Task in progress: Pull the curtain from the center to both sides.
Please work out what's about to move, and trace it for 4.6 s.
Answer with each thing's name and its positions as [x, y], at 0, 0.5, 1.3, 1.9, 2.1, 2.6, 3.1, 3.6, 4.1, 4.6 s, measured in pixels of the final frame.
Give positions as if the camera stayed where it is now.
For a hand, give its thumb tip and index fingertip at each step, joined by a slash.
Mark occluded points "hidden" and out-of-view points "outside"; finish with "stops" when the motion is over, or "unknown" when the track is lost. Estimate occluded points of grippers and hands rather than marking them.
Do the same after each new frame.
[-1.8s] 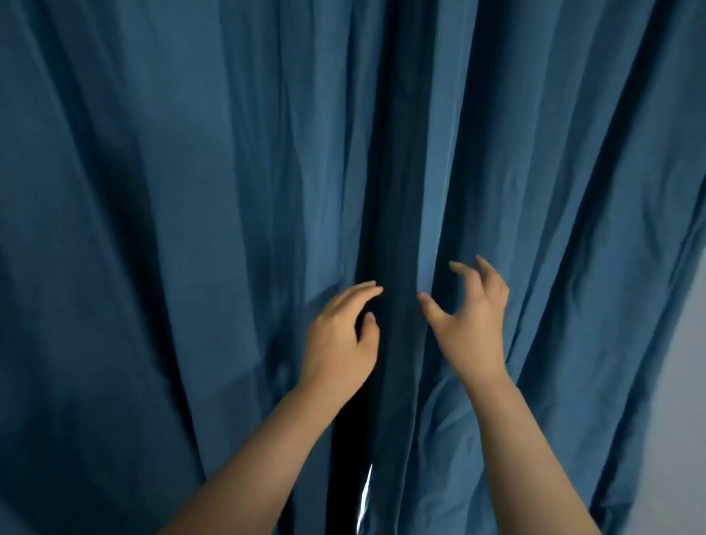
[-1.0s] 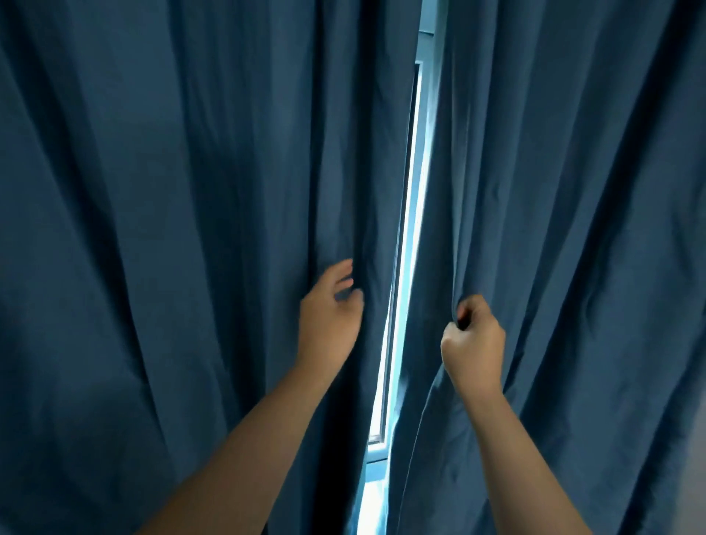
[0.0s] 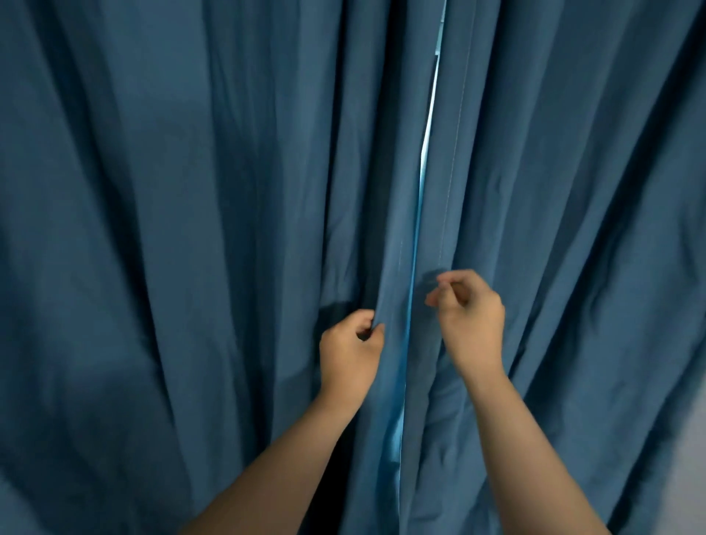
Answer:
blue curtain panel: [204, 265] [184, 270] [198, 259] [220, 255] [215, 260] [182, 273] [173, 271] [173, 270] [158, 265] [135, 251]
left hand: [379, 326]/[386, 325] [374, 346]/[376, 345] [352, 278]/[312, 253] [363, 280]/[364, 296] [357, 288]/[354, 302] [332, 290]/[327, 310] [330, 292]/[348, 292] [303, 287]/[327, 273] [294, 286]/[285, 271] [282, 295]/[280, 295]
right hand: [445, 282]/[436, 281] [388, 281]/[392, 291] [426, 310]/[417, 288] [458, 294]/[468, 310] [444, 298]/[447, 306] [374, 308]/[397, 301] [362, 337]/[341, 316] [365, 328]/[356, 328] [365, 320]/[365, 333] [320, 327]/[323, 348]

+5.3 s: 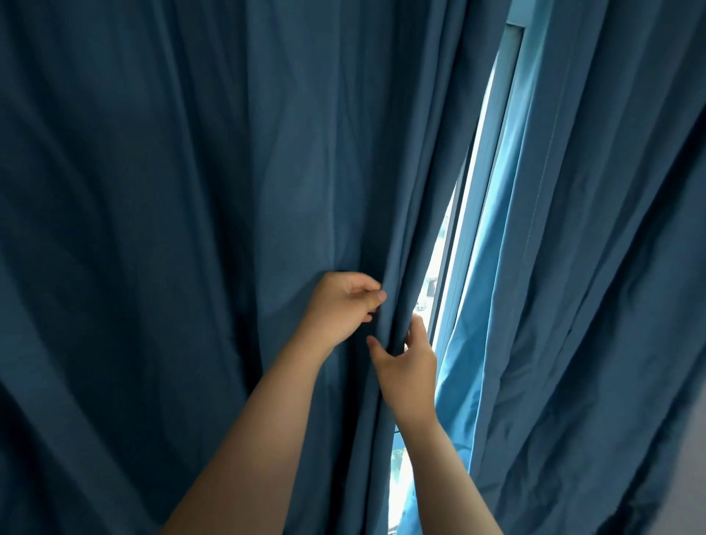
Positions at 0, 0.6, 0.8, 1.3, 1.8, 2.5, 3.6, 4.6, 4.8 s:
blue curtain panel: [221, 265] [207, 256] [199, 261] [151, 274] [130, 276] [131, 280] [129, 279] [77, 251] [100, 254]
left hand: [383, 291]/[387, 291] [325, 266]/[338, 259] [299, 269]/[284, 240] [282, 292]/[287, 271] [258, 310]/[276, 290] [270, 365]/[302, 333] [239, 355]/[257, 316] [211, 298]/[206, 268] [252, 296]/[251, 271]
right hand: [371, 336]/[389, 334] [391, 337]/[391, 325] [382, 336]/[379, 311] [341, 333]/[325, 318] [308, 342]/[291, 315] [316, 315]/[308, 312] [337, 316]/[332, 329] [306, 322]/[300, 331] [317, 321]/[310, 324]

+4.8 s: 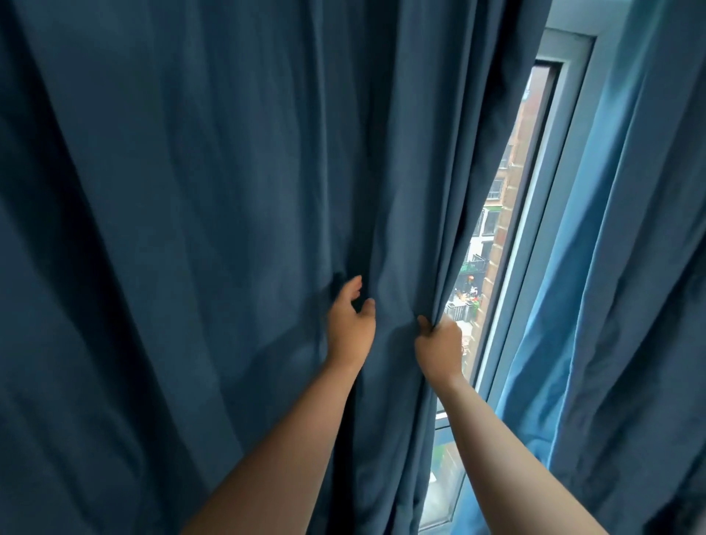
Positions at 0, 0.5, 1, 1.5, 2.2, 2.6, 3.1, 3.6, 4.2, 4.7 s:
blue curtain panel: [234, 265] [250, 264] [232, 272] [223, 263] [208, 261] [206, 268] [188, 277] [160, 279] [62, 256] [74, 260]
left hand: [368, 301]/[361, 277] [384, 292]/[382, 302] [389, 290]/[391, 291] [337, 297]/[358, 284] [315, 283]/[315, 288] [344, 300]/[342, 308] [348, 303]/[346, 308] [323, 300]/[339, 290] [265, 269]/[260, 247] [274, 262]/[271, 276]
right hand: [426, 322]/[418, 325] [431, 319]/[425, 322] [382, 356]/[392, 314] [407, 348]/[405, 348] [403, 350]/[396, 350] [388, 345]/[374, 326] [335, 363]/[339, 328] [354, 357]/[335, 324] [276, 352]/[267, 334] [296, 351]/[276, 307]

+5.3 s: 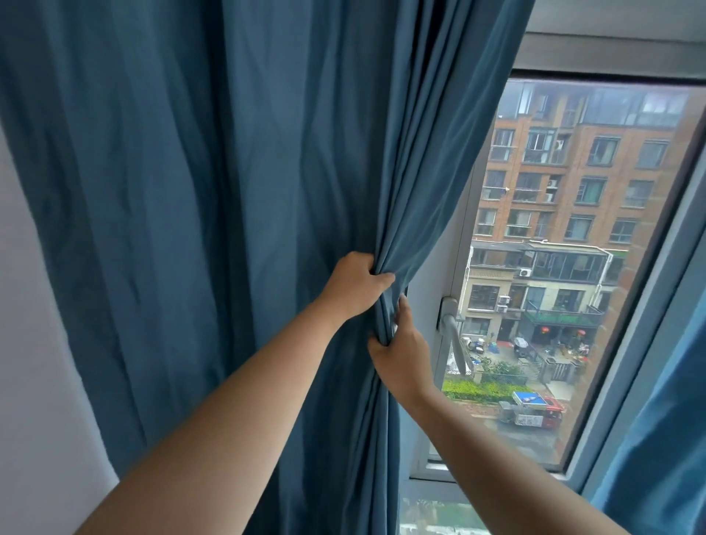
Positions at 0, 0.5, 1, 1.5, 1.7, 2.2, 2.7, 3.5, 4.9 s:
blue curtain panel: [243, 259] [228, 248] [202, 251] [188, 243] [193, 235] [190, 223] [210, 229] [189, 234] [185, 251]
left hand: [393, 271]/[389, 285] [324, 274]/[344, 259] [300, 298]/[261, 255] [290, 265]/[291, 278] [308, 259]/[314, 267] [325, 260]/[331, 262] [262, 253]/[279, 233] [243, 255]/[233, 241] [287, 257]/[289, 268]
right hand: [375, 335]/[399, 289] [389, 344]/[388, 310] [350, 339]/[351, 294] [330, 341]/[328, 298] [325, 343]/[330, 312] [298, 330]/[324, 311] [352, 346]/[346, 327] [298, 338]/[290, 315] [273, 331]/[294, 309]

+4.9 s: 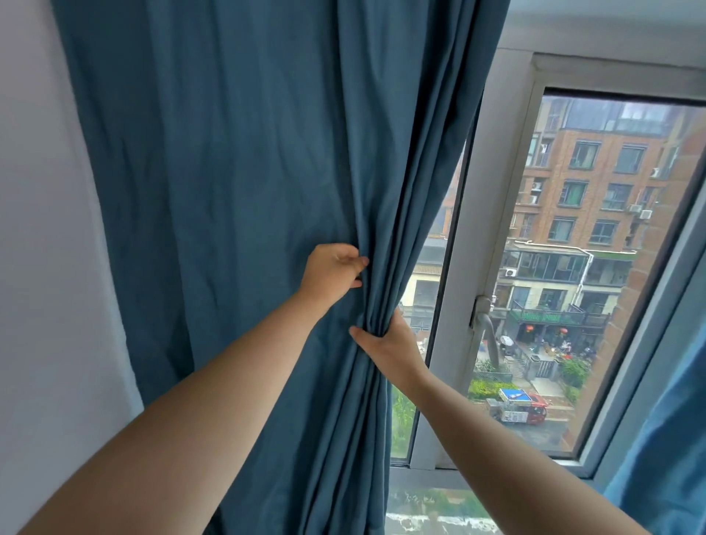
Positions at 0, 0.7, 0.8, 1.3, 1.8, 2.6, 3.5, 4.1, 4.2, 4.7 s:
blue curtain panel: [270, 254] [254, 240] [247, 231] [211, 240] [221, 248] [215, 243] [216, 233] [183, 225] [182, 225] [189, 226]
left hand: [364, 259]/[363, 269] [293, 247]/[256, 211] [294, 250]/[244, 215] [256, 246]/[260, 257] [269, 246]/[241, 263] [273, 247]/[282, 262] [285, 227]/[284, 229] [236, 218]/[235, 223] [234, 220]/[233, 225] [240, 235]/[238, 237]
right hand: [352, 327]/[366, 307] [358, 331]/[353, 306] [349, 327]/[345, 302] [291, 311]/[286, 296] [308, 305]/[313, 295] [269, 318]/[285, 292] [287, 326]/[299, 280] [249, 327]/[247, 283] [247, 327]/[246, 284] [263, 309]/[276, 272]

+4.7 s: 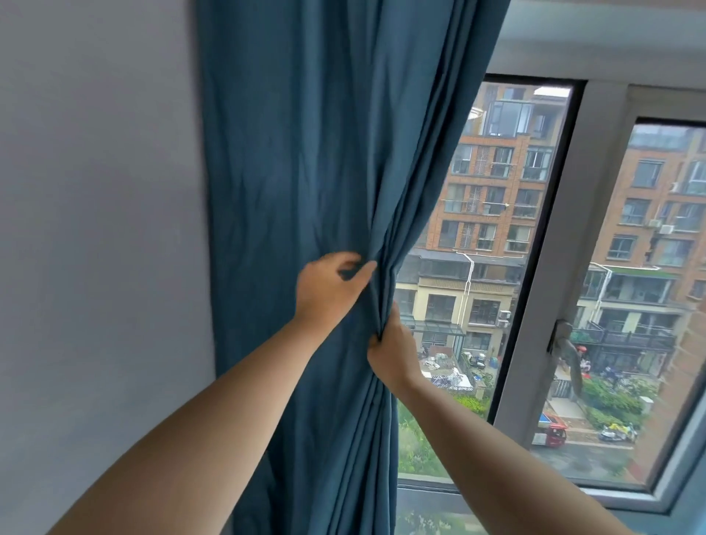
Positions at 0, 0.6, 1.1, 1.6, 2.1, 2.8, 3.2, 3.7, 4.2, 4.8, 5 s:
blue curtain panel: [314, 254] [332, 258] [340, 262] [335, 262] [325, 258] [277, 254] [284, 254] [288, 244] [277, 242] [247, 242] [233, 237]
left hand: [371, 264]/[363, 265] [328, 278]/[311, 292] [352, 283]/[330, 301] [354, 277]/[351, 297] [369, 263]/[359, 279] [334, 262]/[308, 239] [337, 274]/[358, 221] [318, 260]/[307, 274] [318, 261]/[317, 254] [275, 261]/[284, 237] [250, 265]/[253, 239]
right hand: [381, 335]/[387, 298] [395, 336]/[387, 312] [370, 329]/[373, 312] [339, 344]/[359, 317] [359, 350]/[357, 324] [313, 342]/[307, 302] [324, 347]/[320, 315] [331, 352]/[321, 334] [308, 364]/[308, 331] [275, 348]/[274, 308] [257, 343]/[254, 305]

